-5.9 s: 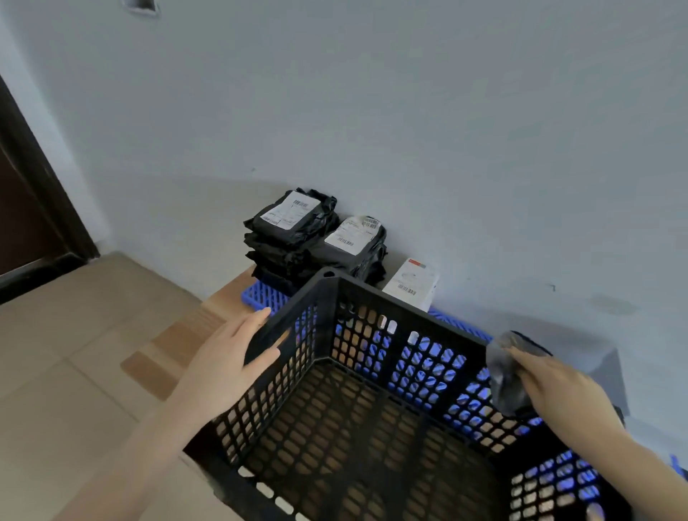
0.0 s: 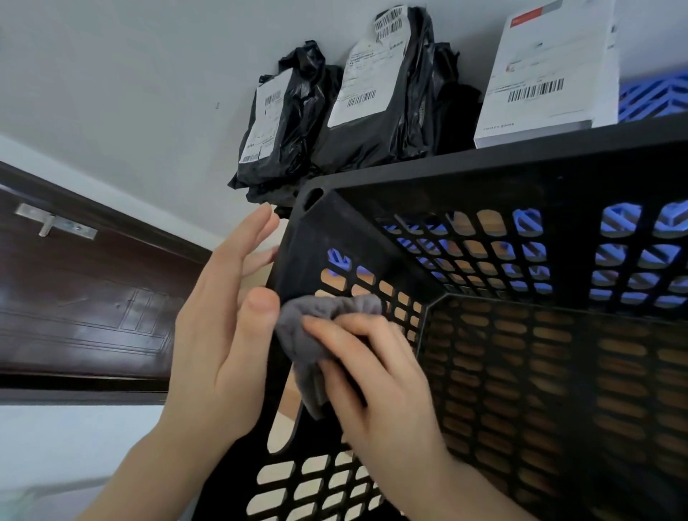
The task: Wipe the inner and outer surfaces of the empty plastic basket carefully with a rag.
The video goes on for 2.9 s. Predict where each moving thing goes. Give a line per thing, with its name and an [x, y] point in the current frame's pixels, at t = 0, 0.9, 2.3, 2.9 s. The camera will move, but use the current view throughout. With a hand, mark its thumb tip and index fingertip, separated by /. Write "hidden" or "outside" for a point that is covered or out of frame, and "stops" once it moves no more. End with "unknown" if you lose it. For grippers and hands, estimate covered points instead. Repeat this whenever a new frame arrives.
gray cleaning rag: [317, 344] [398, 381] [341, 468] [333, 486]
left hand: [265, 274]/[271, 215] [291, 277]/[291, 217] [245, 430]/[246, 348] [242, 425]/[244, 345]
right hand: [329, 353]/[314, 313] [404, 388]/[397, 351] [355, 470]/[330, 436] [344, 491]/[329, 455]

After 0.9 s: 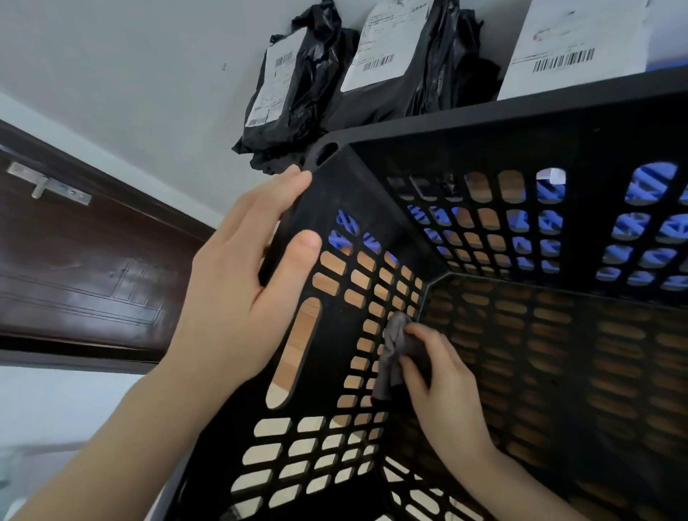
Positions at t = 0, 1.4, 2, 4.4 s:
gray cleaning rag: [396, 352] [336, 429] [328, 445] [345, 481]
left hand: [301, 230]/[304, 170] [247, 378]/[251, 299] [245, 372]/[249, 296] [211, 370]/[229, 323]
right hand: [401, 360]/[396, 324] [349, 433]/[327, 398] [338, 451]/[326, 415] [357, 494]/[333, 459]

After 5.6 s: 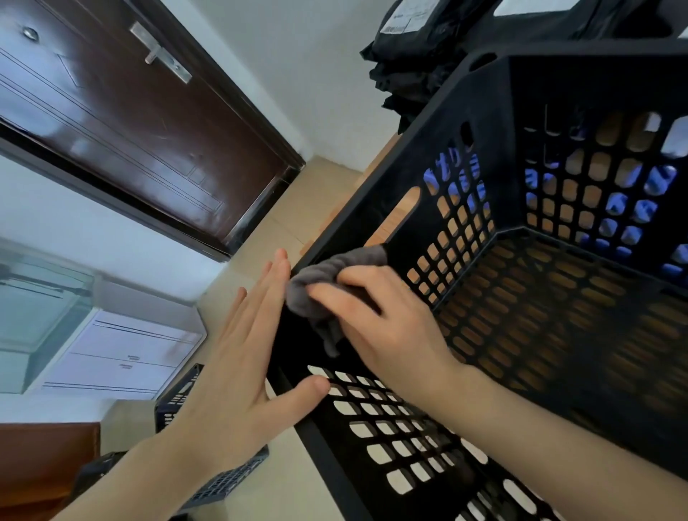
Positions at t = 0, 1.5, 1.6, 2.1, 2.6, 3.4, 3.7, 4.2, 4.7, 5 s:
gray cleaning rag: [331, 290] [334, 303] [337, 293] [428, 167] [411, 249] [431, 222] [400, 255] [376, 314] [473, 256] [528, 244]
left hand: [330, 366]/[298, 255] [346, 353]/[314, 243] [342, 357]/[317, 245] [334, 359]/[329, 245] [355, 347]/[375, 243] [340, 346]/[376, 260] [339, 343]/[373, 260] [337, 345]/[376, 260] [338, 346]/[374, 263] [349, 340]/[375, 265]
right hand: [341, 306]/[320, 278] [326, 328]/[309, 304] [333, 314]/[314, 291] [432, 174]/[440, 139] [417, 257]/[415, 228] [433, 233]/[436, 205] [408, 260]/[408, 232] [385, 321]/[372, 296] [483, 259]/[465, 226] [534, 245]/[512, 203]

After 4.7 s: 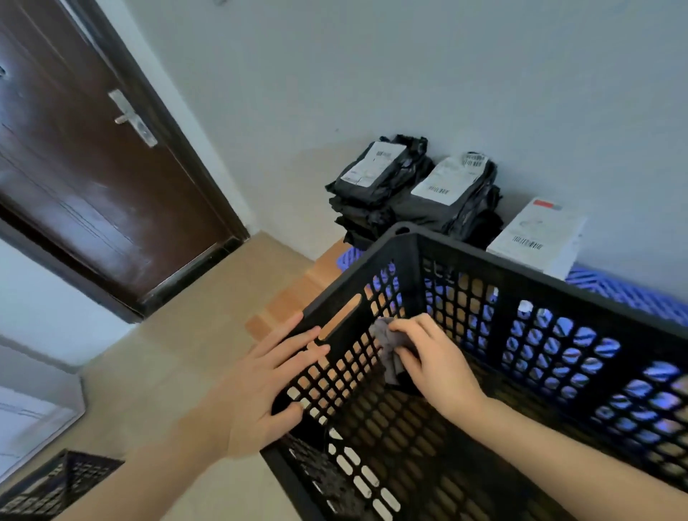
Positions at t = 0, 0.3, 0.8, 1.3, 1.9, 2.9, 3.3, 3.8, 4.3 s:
gray cleaning rag: [390, 347] [420, 344] [440, 363] [452, 342] [442, 258] [641, 321] outside [458, 263] [486, 278]
left hand: [299, 404]/[329, 346] [307, 400]/[329, 347] [307, 399]/[326, 344] [352, 337]/[358, 286] [394, 300]/[395, 267] [388, 296]/[386, 276] stops
right hand: [397, 349]/[387, 326] [423, 344]/[412, 319] [446, 356]/[428, 335] [460, 342]/[438, 308] [446, 280]/[426, 256] [648, 350]/[594, 324] outside [470, 271]/[442, 254] [505, 287]/[470, 270]

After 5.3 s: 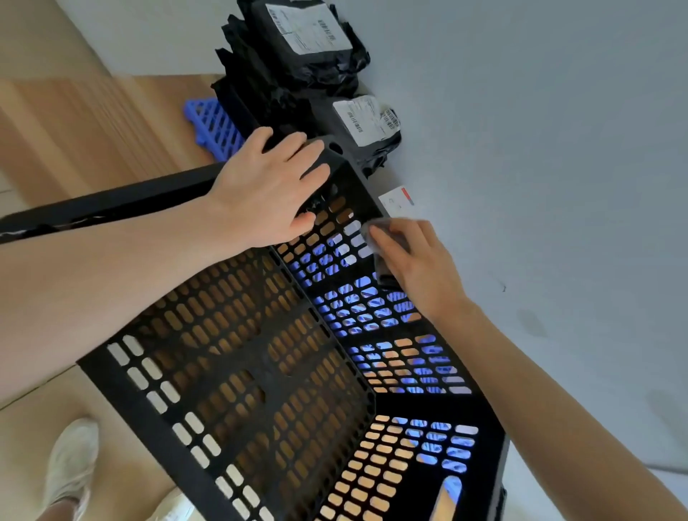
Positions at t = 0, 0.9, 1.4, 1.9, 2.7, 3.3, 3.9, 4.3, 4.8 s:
gray cleaning rag: [384, 245] [476, 375] [417, 294] [350, 183] [479, 382] [397, 251] [319, 251] [325, 235] [335, 225]
left hand: [312, 207]/[319, 153] [294, 209]/[303, 165] [301, 208]/[310, 165] [307, 201]/[321, 160] [281, 204]/[297, 168] [297, 199]/[307, 166] [297, 197]/[313, 162] [293, 197]/[307, 166] [295, 196]/[307, 165]
right hand: [390, 259]/[383, 227] [471, 400]/[462, 360] [421, 307]/[413, 276] [351, 185]/[342, 167] [482, 402]/[474, 368] [371, 256]/[370, 234] [292, 252]/[284, 255] [301, 249]/[295, 242] [309, 235]/[302, 225]

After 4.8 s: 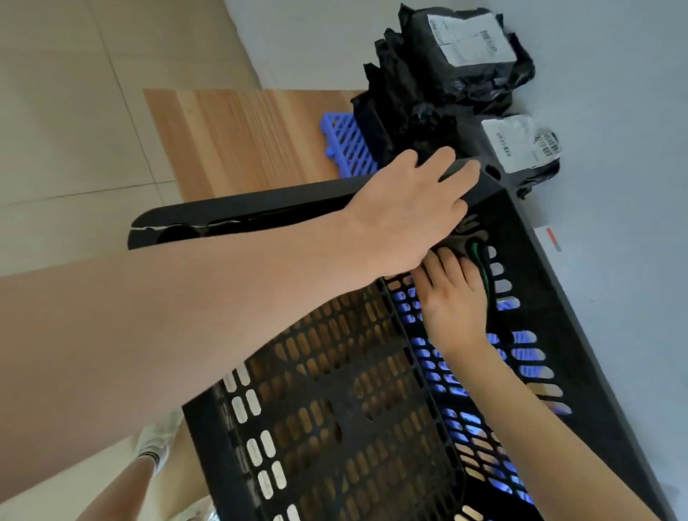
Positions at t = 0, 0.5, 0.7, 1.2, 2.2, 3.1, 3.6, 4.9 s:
gray cleaning rag: [464, 263] [419, 274] [474, 270] [414, 278] [442, 289] [493, 303] [434, 316] [522, 332]
left hand: [432, 223]/[453, 189] [427, 222]/[451, 187] [431, 227]/[446, 190] [430, 227]/[452, 189] [431, 224]/[445, 191] [427, 225]/[436, 194] [428, 222]/[438, 191] [428, 220]/[432, 189]
right hand: [429, 268]/[423, 255] [400, 291]/[395, 279] [447, 280]/[442, 266] [407, 294]/[399, 285] [430, 306]/[420, 290] [468, 323]/[460, 303] [420, 342]/[416, 327] [496, 339]/[486, 315]

